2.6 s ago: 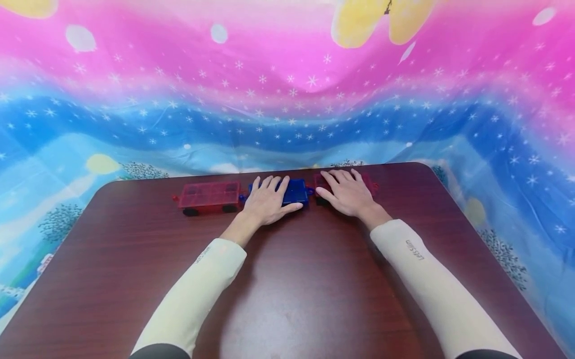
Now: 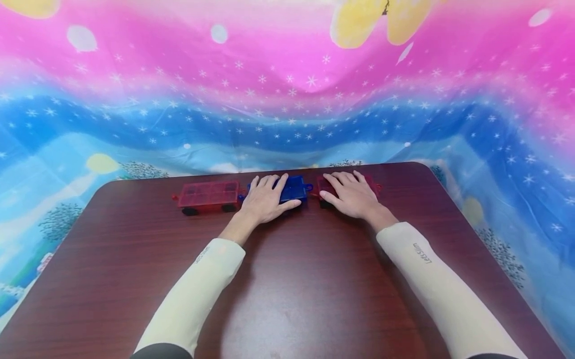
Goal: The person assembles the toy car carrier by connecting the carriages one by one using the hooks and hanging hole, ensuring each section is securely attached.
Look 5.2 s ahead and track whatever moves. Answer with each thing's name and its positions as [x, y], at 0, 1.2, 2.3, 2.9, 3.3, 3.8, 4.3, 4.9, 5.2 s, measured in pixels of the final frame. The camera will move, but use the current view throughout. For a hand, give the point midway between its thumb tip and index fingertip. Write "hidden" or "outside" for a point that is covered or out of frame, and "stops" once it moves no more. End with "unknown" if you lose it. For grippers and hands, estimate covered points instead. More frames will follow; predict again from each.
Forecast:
right hand: [326, 184] [325, 184] [325, 175] [315, 173] unknown

